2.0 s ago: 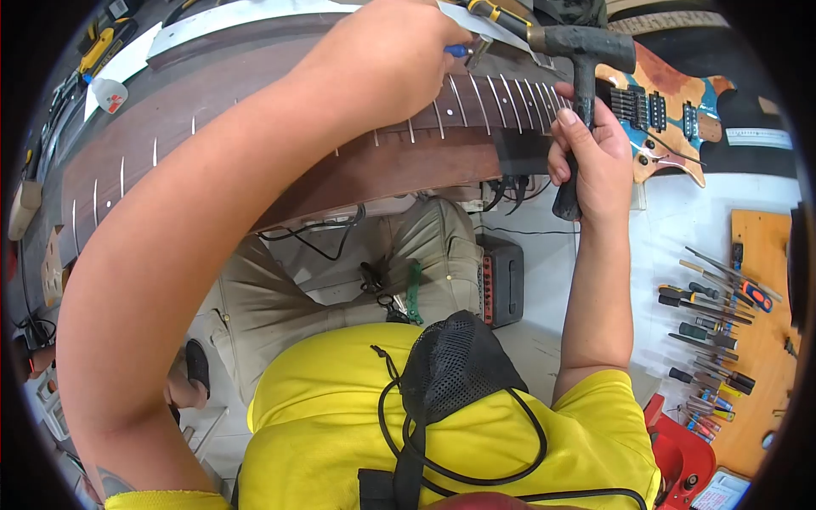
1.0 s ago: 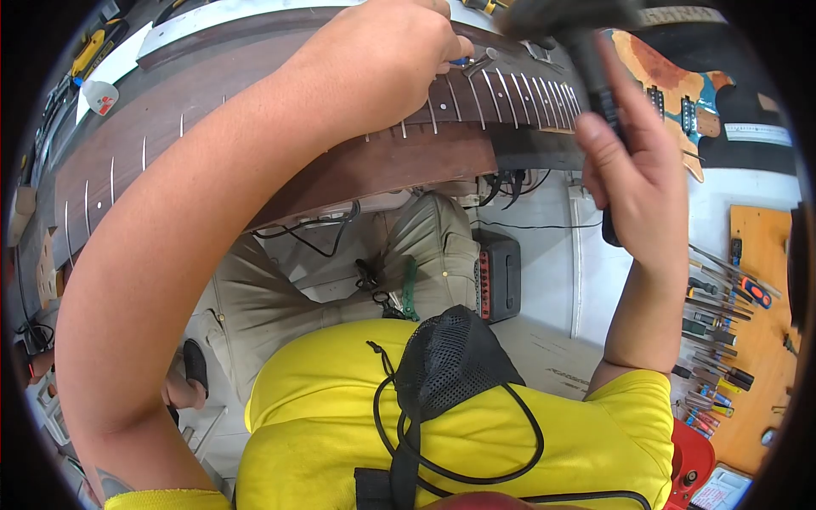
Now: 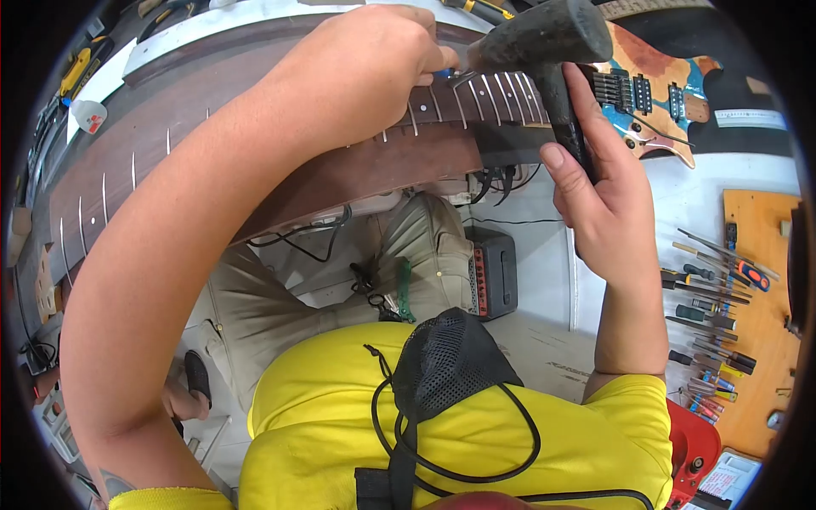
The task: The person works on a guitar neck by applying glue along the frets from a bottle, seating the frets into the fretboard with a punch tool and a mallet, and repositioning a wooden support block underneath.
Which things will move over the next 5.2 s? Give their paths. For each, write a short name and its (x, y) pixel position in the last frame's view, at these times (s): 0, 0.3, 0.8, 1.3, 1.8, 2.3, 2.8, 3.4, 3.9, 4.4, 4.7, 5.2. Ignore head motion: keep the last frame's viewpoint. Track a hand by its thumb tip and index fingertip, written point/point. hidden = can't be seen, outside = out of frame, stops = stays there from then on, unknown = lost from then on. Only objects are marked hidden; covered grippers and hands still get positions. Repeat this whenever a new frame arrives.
black rubber mallet: (555, 92) (574, 104) (597, 133) (588, 151) (583, 156) (574, 151) (615, 136) (600, 126) (596, 166) stops
blue-handled fret punch: (445, 74) (446, 76) (452, 95) (456, 109) (454, 107) (452, 104) (182, 48) (137, 104) stops
glue bottle with blue nozzle: (88, 116) (88, 116) (88, 116) (88, 116) (88, 116) (88, 116) (83, 120) (77, 126) (87, 99) (348, 11) (355, 46) (357, 52)
guitar neck with dark fretboard: (402, 121) (402, 121) (402, 121) (402, 121) (402, 121) (402, 121) (402, 121) (402, 121) (346, 109) (393, 92) (402, 97) (408, 99)
left hand: (424, 74)/(438, 66) (427, 77)/(445, 66) (422, 88)/(455, 73) (428, 93)/(465, 86) (415, 84)/(459, 83) (415, 87)/(455, 81) (178, 55)/(185, 37) unknown
right hand: (573, 129)/(609, 59) (560, 156)/(582, 84) (576, 178)/(613, 111) (546, 200)/(579, 124) (557, 201)/(592, 129) (565, 210)/(600, 133) (603, 158)/(613, 140) (601, 140)/(612, 123) (542, 119)/(557, 92) (533, 112)/(546, 86) stops

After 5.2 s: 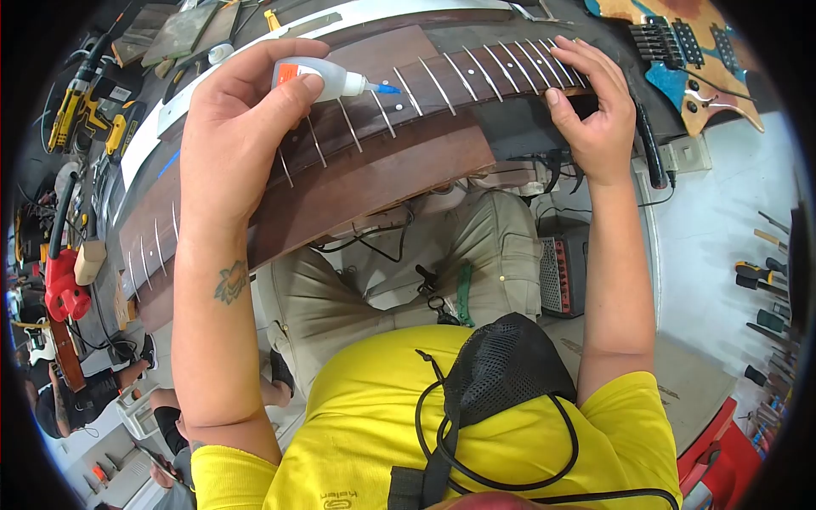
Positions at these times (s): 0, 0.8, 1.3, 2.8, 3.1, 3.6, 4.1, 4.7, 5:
glue bottle with blue nozzle: (319, 80) (320, 79) (318, 77) (305, 66) (302, 63) (287, 37) (407, 5) (413, 6) (415, 7)
guitar neck with dark fretboard: (357, 117) hidden hidden (356, 115) (356, 115) (388, 105) (448, 88) stops
left hand: (314, 79)/(325, 53) (316, 76)/(325, 52) (314, 74)/(323, 51) (301, 60)/(303, 41) (298, 59)/(299, 41) (258, 28)/(278, 10) outside outside outside

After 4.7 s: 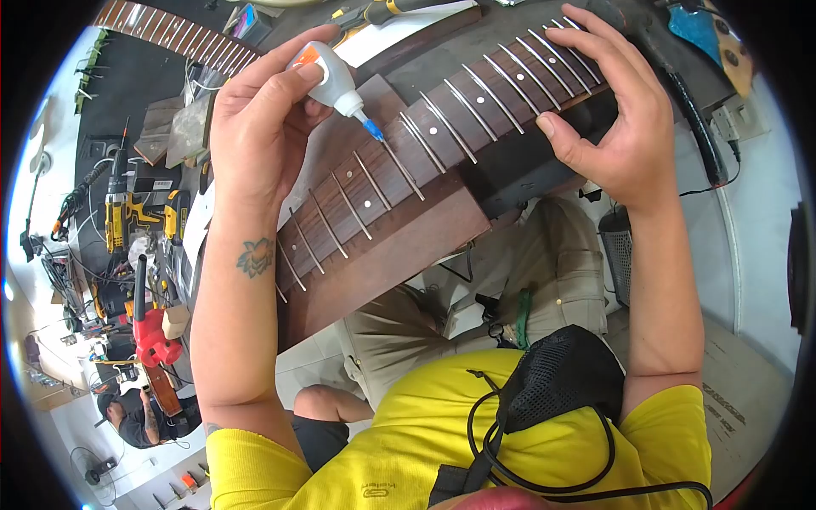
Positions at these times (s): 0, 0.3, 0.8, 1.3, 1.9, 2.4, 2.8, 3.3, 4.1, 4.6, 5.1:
glue bottle with blue nozzle: (331, 82) (335, 81) (326, 75) (307, 65) (302, 62) (298, 60) (317, 70) (323, 65) (193, 150) (228, 120) (229, 120)
guitar neck with dark fretboard: (414, 153) (414, 153) (413, 152) (411, 150) (411, 150) (411, 150) (412, 149) (412, 148) (300, 239) (317, 223) hidden
left hand: (304, 67)/(329, 31) (306, 65)/(332, 27) (300, 61)/(324, 27) (279, 55)/(305, 23) (272, 53)/(298, 21) (277, 47)/(294, 23) (287, 57)/(314, 24) (276, 56)/(310, 22) (191, 157)/(176, 157) (190, 129)/(184, 124) unknown

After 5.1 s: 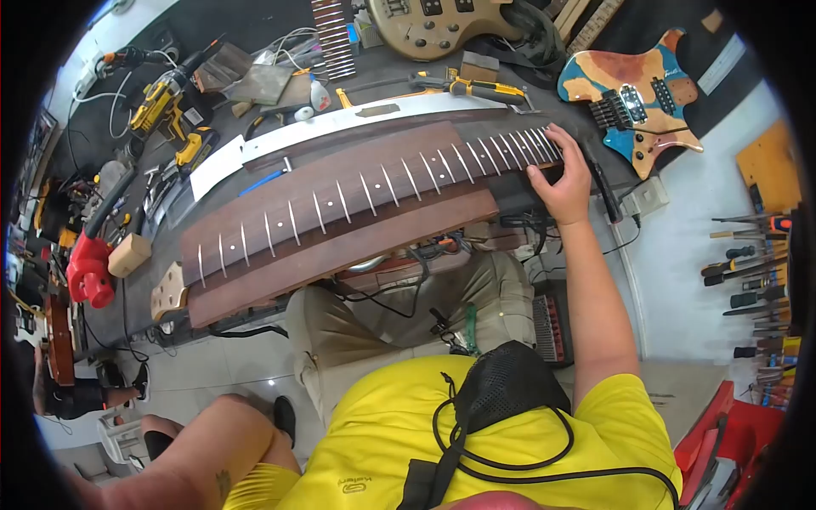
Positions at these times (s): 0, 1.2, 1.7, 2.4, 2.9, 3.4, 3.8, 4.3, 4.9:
guitar neck with dark fretboard: hidden (329, 208) (295, 225) (272, 236) (272, 236) (302, 216) (317, 203) (321, 200) (292, 211)

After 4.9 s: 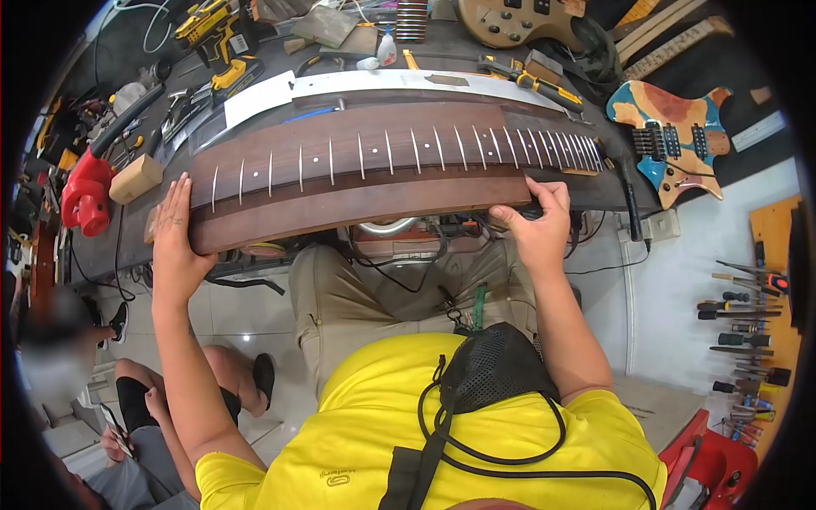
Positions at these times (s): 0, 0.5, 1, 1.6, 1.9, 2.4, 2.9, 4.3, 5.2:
blue-handled fret punch: (316, 112) (316, 112) (316, 112) (316, 112) (316, 112) (316, 112) (316, 112) (296, 71) (447, 103)
guitar neck with dark fretboard: (366, 153) (405, 152) (340, 161) (308, 166) (334, 161) (358, 158) (361, 158) (374, 156) (417, 147)
reddish-brown wooden support block: (357, 191) (363, 191) (334, 195) (327, 194) (333, 198) (343, 194) (344, 194) (378, 197) (378, 197)
left hand: (203, 242)/(189, 174) (204, 238)/(195, 169) (193, 212)/(189, 171) (167, 220)/(162, 185) (164, 217)/(165, 188) (164, 218)/(163, 187) (161, 219)/(165, 186) (292, 77)/(295, 58) (446, 113)/(449, 95)
right hand: (492, 208)/(525, 176) (482, 214)/(515, 177) (476, 210)/(508, 179) (474, 211)/(508, 179) (478, 212)/(509, 181) (475, 213)/(510, 179) (473, 214)/(510, 179) (561, 202)/(572, 174) (570, 169)/(587, 137)

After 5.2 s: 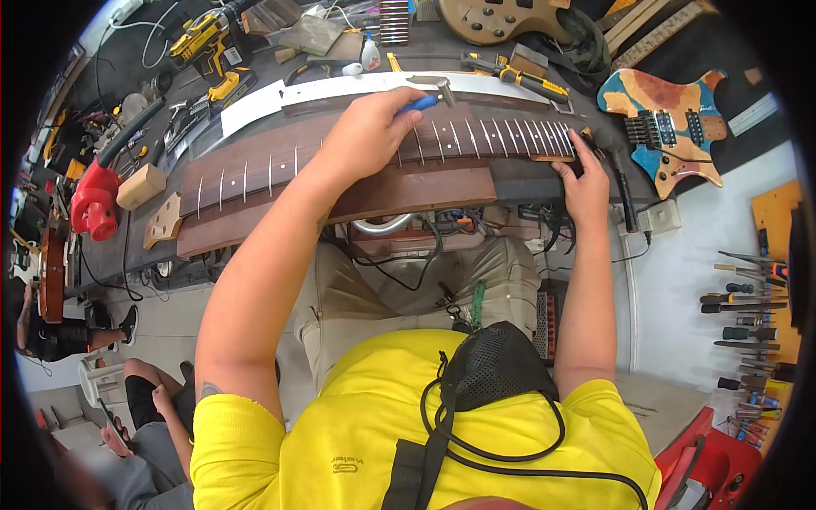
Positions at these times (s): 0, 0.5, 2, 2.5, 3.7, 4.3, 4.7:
black rubber mallet: (621, 185) (621, 185) (617, 121) (548, 135) (634, 157) (614, 178) (614, 178)
blue-handled fret punch: (421, 102) (424, 108) (443, 141) (444, 145) (415, 101) (205, 188) (168, 192)
guitar neck with dark fretboard: (402, 147) (404, 148) (300, 163) (300, 163) (300, 163) (361, 150) (328, 142)
reddish-brown wooden support block: (357, 191) (357, 191) (357, 191) (357, 191) (357, 191) (357, 191) (288, 191)
left hand: (420, 112)/(423, 94) (418, 112)/(418, 102) (434, 141)/(437, 127) (429, 150)/(436, 133) (414, 116)/(408, 99) (218, 211)/(208, 172) (182, 202)/(175, 165)
right hand: (557, 160)/(572, 127) (560, 159)/(576, 127) (611, 161)/(619, 120) (555, 185)/(560, 125) (633, 185)/(645, 155) (557, 191)/(563, 176) (481, 188)/(468, 208)

